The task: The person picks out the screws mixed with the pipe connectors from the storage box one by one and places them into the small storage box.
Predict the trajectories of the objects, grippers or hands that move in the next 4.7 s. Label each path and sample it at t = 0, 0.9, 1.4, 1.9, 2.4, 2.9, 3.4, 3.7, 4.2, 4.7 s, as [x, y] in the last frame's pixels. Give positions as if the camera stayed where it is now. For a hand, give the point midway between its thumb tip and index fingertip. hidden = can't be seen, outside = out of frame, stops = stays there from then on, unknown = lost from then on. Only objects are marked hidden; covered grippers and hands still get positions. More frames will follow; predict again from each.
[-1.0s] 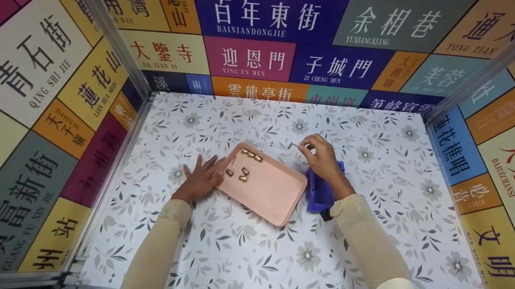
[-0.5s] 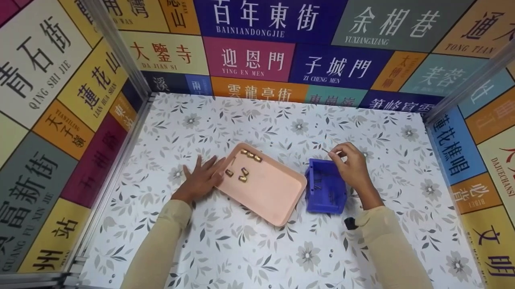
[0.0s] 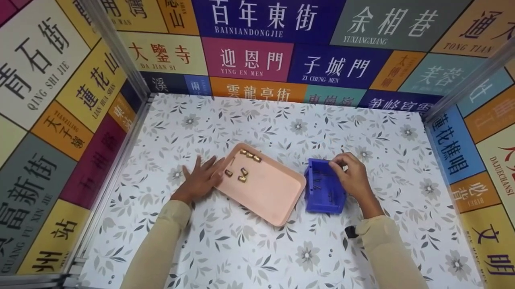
right hand: [336, 159] [335, 160] [334, 160] [318, 156] [284, 151] [260, 149] [246, 151] [240, 152] [237, 157] [236, 157]

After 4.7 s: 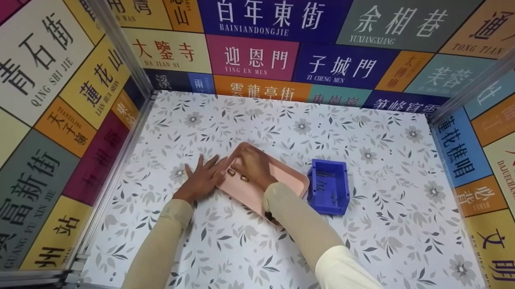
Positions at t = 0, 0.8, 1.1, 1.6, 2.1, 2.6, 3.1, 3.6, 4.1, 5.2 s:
small metal screw: hidden hidden hidden hidden [234, 161] [245, 155] [267, 149] [291, 147] [314, 149] [334, 163]
right hand: [239, 156] [240, 156] [240, 158] [242, 162] [244, 159] [257, 152] [277, 147] [301, 145] [323, 147] [343, 160]

